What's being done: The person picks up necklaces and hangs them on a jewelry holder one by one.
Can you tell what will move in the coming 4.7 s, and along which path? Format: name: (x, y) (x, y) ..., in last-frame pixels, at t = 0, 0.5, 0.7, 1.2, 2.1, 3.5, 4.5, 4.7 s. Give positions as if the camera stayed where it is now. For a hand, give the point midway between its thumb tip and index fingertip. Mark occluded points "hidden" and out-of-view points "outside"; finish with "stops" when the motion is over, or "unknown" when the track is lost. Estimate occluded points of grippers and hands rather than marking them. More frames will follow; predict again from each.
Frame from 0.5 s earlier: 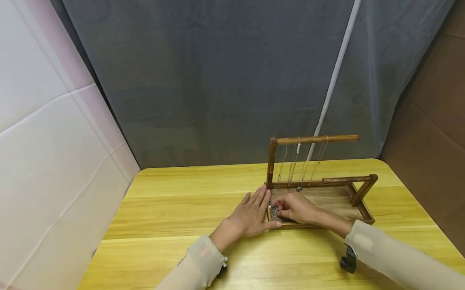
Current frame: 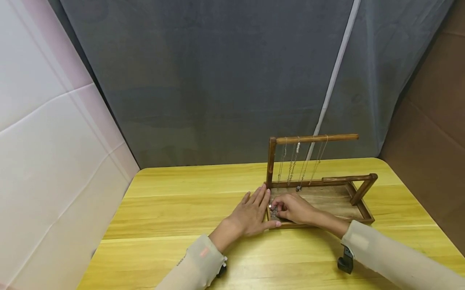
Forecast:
metal chain necklace with pendant: (274, 212) (274, 211) (274, 212) (274, 213) (275, 210) (280, 206) (288, 200) (291, 199)
right hand: (265, 211) (267, 212) (268, 213) (266, 213) (270, 211) (274, 196) (284, 179) (286, 175)

